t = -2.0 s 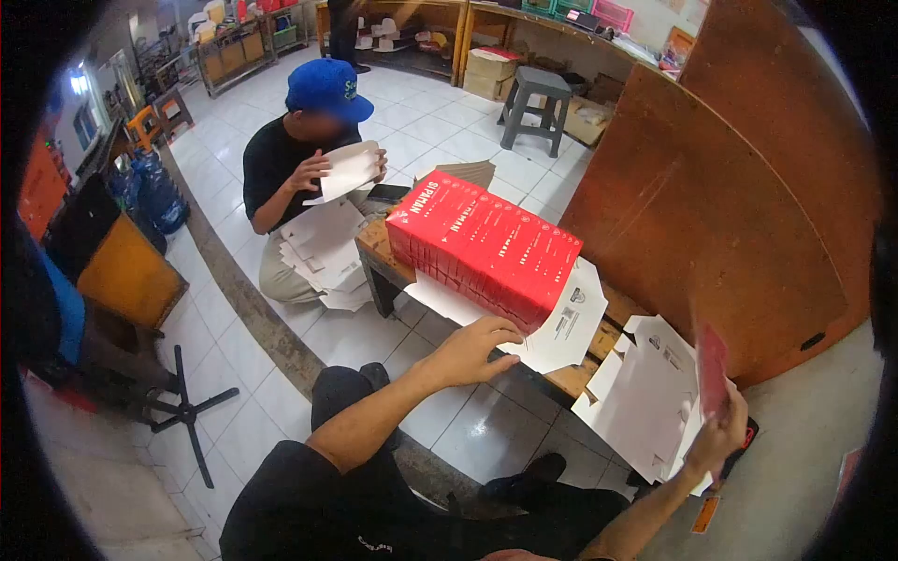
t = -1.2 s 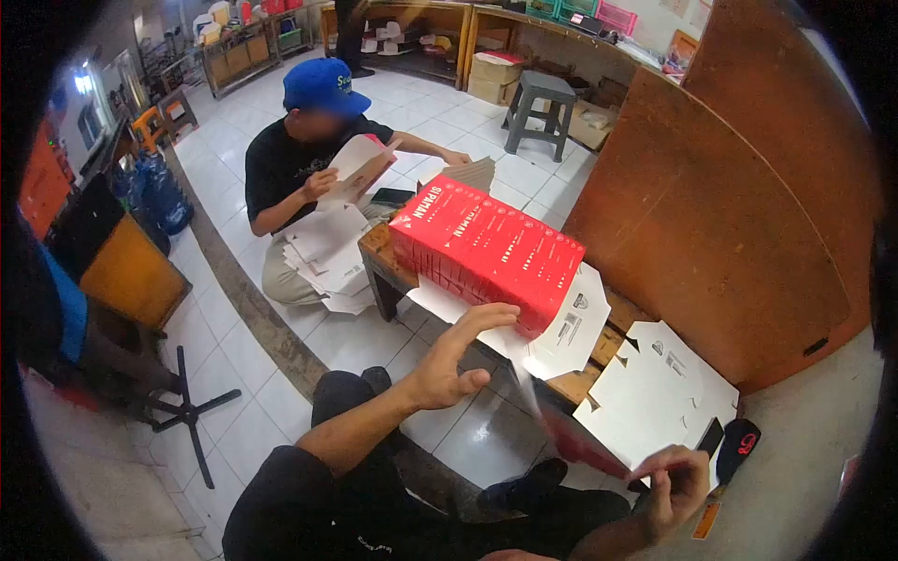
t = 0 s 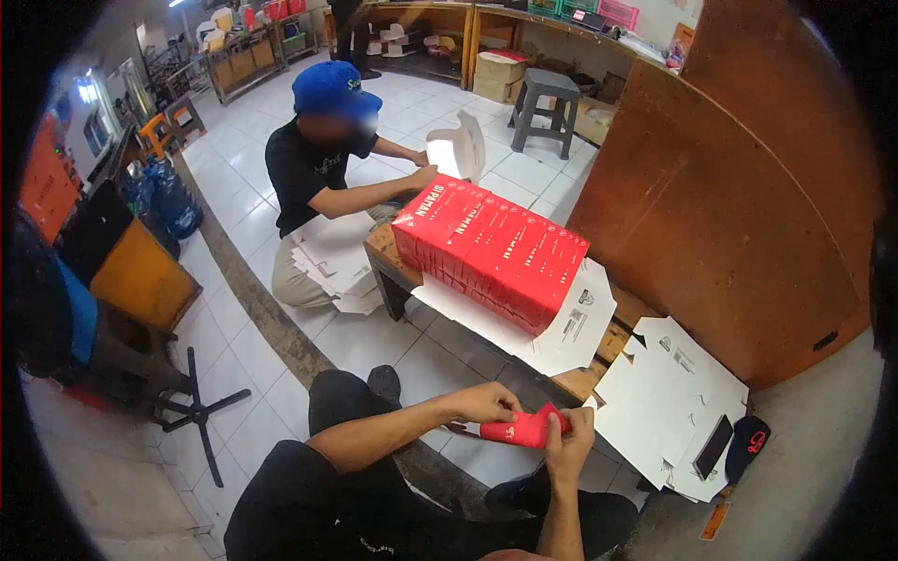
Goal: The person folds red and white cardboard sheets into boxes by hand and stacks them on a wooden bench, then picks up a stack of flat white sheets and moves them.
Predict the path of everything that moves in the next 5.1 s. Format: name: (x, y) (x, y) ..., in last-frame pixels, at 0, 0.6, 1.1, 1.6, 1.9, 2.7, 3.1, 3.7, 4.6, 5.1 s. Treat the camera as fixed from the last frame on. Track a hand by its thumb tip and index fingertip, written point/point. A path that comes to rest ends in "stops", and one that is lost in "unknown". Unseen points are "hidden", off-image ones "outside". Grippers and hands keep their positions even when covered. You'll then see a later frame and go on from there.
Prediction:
red and white cardboard box: (519, 431) (500, 444) (473, 417) (482, 410) (468, 420) (494, 447) (542, 449) (467, 405) (488, 398) (482, 400)
left hand: (515, 421)/(517, 420) (511, 445)/(511, 439) (476, 373)/(482, 370) (495, 396)/(496, 389) (489, 384)/(486, 383) (509, 453)/(525, 432) (497, 494)/(521, 489) (459, 367)/(463, 374) (489, 391)/(483, 379) (496, 395)/(498, 387)
right hand: (544, 420)/(551, 418) (516, 434)/(522, 424) (474, 446)/(489, 412) (507, 417)/(513, 406) (499, 427)/(500, 415) (558, 412)/(564, 401) (619, 411)/(598, 422) (500, 461)/(508, 399) (537, 424)/(549, 397) (508, 424)/(510, 405)

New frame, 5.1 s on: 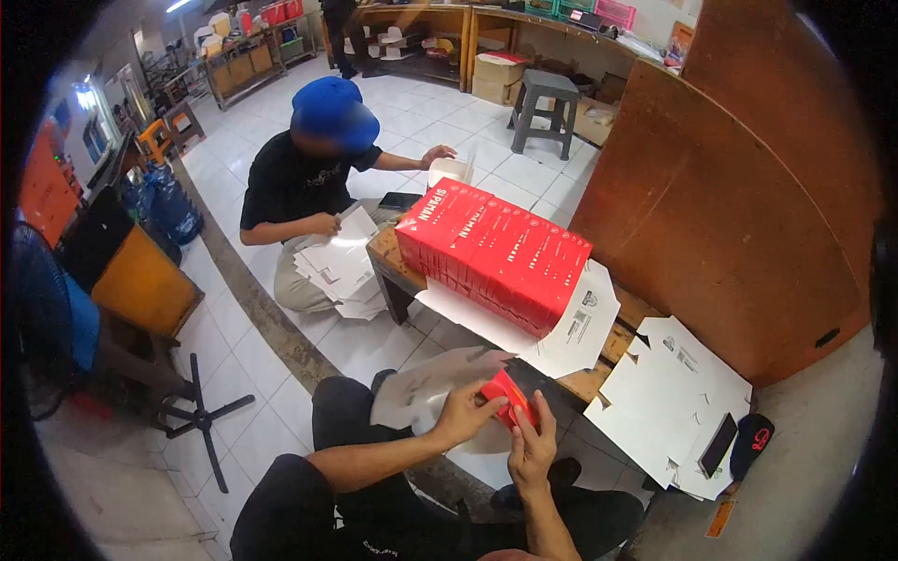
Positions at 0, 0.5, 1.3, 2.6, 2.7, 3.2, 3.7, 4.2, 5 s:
red and white cardboard box: (488, 404) (497, 415) (495, 445) (497, 413) (501, 413) (524, 404) (562, 392) (527, 416) (537, 444)
left hand: (502, 398)/(504, 390) (512, 422)/(518, 412) (489, 415)/(480, 420) (495, 395)/(482, 350) (496, 400)/(485, 352) (506, 425)/(494, 363) (504, 438)/(497, 373) (486, 433)/(485, 379) (518, 404)/(536, 377)
right hand: (515, 427)/(516, 408) (511, 423)/(525, 398) (528, 423)/(536, 421) (506, 433)/(527, 402) (509, 426)/(524, 404) (535, 423)/(539, 406) (580, 424)/(574, 403) (544, 443)/(565, 413) (547, 532)/(551, 475)

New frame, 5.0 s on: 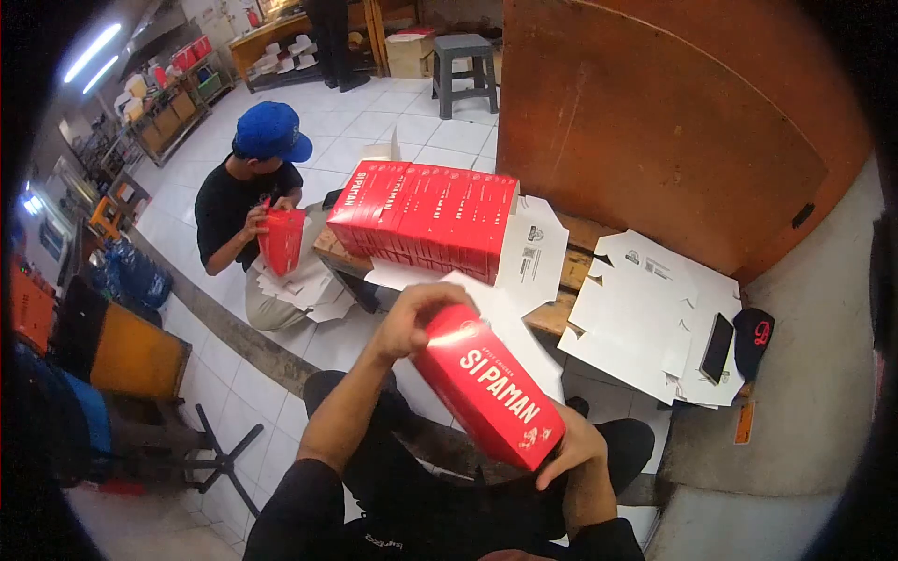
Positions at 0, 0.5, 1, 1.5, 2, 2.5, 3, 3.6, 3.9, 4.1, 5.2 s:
red and white cardboard box: (488, 384) (593, 248) (527, 230) (527, 229) (520, 226) (517, 235) (516, 228) stops
red and white cardboard box: (651, 317) (651, 317) (651, 317) (651, 317) (651, 317) (651, 317) (651, 317) (655, 303) (655, 304) (657, 304) (676, 292)
left hand: (446, 347)/(469, 318) (502, 197)/(497, 175) (501, 195)/(496, 174) (501, 195)/(495, 173) (507, 201)/(498, 175) (508, 200)/(495, 173) (506, 197)/(493, 172) (504, 199)/(494, 173) (503, 200)/(493, 174) (503, 199)/(493, 173) (505, 218)/(500, 177)
right hand: (532, 476)/(521, 415) (554, 301)/(562, 286) (509, 275)/(512, 263) (509, 271)/(511, 260) (503, 264)/(499, 252) (528, 225)/(504, 218) (579, 348)/(585, 318) (602, 339)/(617, 339) (597, 348)/(614, 339) (598, 352)/(613, 338) (709, 391)/(715, 380)

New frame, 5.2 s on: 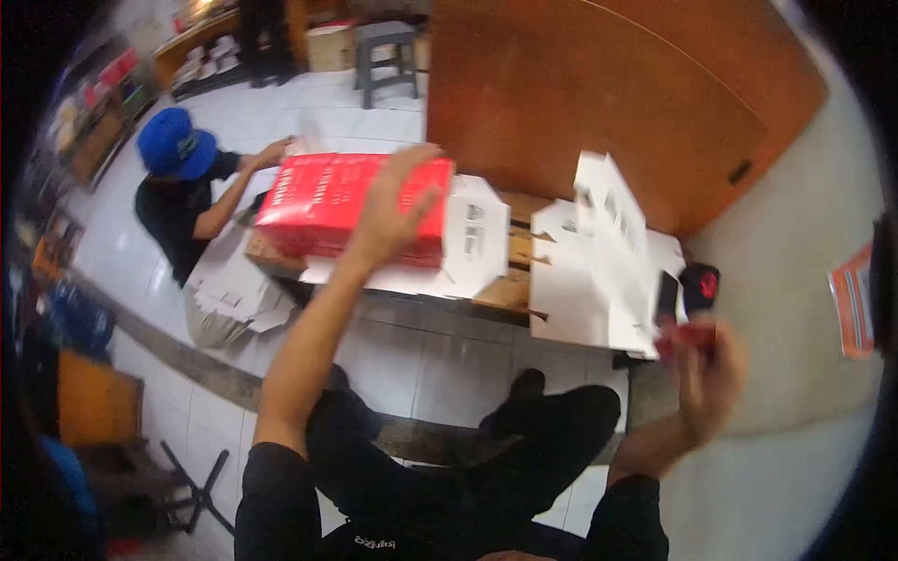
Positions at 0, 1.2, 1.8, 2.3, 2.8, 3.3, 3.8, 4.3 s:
red and white cardboard box: (622, 252) (440, 354) (424, 366) (430, 362) (414, 352) (407, 350) (404, 347) (410, 342)
left hand: (441, 194)/(433, 154) (429, 347)/(432, 355) (423, 359)/(435, 353) (429, 356)/(440, 343) (406, 323)/(412, 320) (394, 315)/(388, 306) (405, 321)/(402, 317) (436, 342)/(437, 337)
right hand: (676, 341)/(680, 330) (461, 317)/(460, 314) (444, 347)/(447, 339) (440, 353)/(442, 342) (428, 362)/(422, 345) (436, 345)/(435, 323) (432, 352)/(428, 344) (438, 354)/(451, 341)

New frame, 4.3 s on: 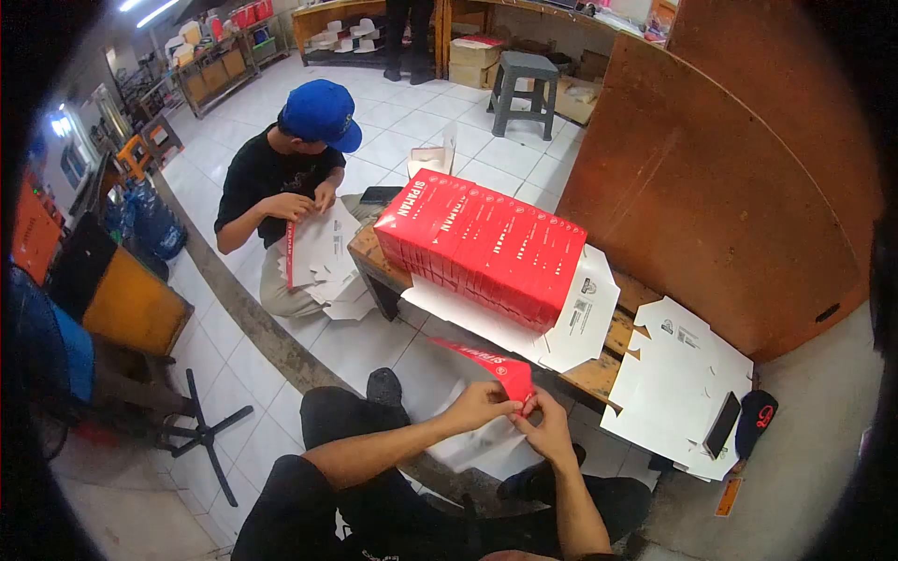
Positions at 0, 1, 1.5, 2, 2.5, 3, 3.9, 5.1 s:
red and white cardboard box: (494, 400) (485, 459) (474, 389) (467, 402) (477, 393) (477, 401) (498, 431) (468, 429)
left hand: (516, 405)/(517, 400) (492, 501)/(497, 483) (478, 371)/(484, 369) (509, 406)/(512, 391) (501, 399)/(505, 399) (503, 403)/(508, 413) (496, 412)/(488, 415) (487, 385)/(478, 395)
right hand: (513, 416)/(529, 409) (538, 398)/(519, 412) (480, 442)/(522, 383) (525, 414)/(531, 389) (514, 415)/(513, 394) (508, 412)/(514, 385) (546, 399)/(539, 400) (463, 444)/(483, 403)

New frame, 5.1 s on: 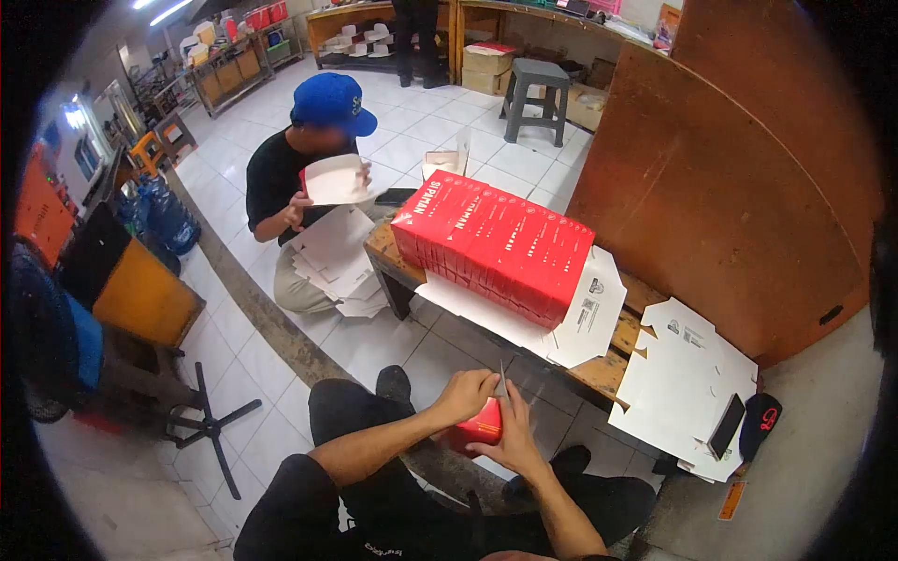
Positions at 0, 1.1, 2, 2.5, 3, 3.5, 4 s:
red and white cardboard box: (477, 421) (491, 446) (491, 398) (508, 399) (506, 400) (506, 415) (588, 407)
left hand: (497, 377)/(488, 388) (509, 394)/(504, 384) (448, 342)/(460, 350) (476, 361)/(478, 364) (485, 375)/(478, 358) (467, 424)/(474, 381) (532, 335)/(559, 310)
right hand: (472, 435)/(493, 395) (510, 414)/(515, 388) (562, 389)/(535, 387) (557, 390)/(559, 387) (567, 393)/(550, 384) (566, 434)/(549, 400) (603, 493)/(608, 442)

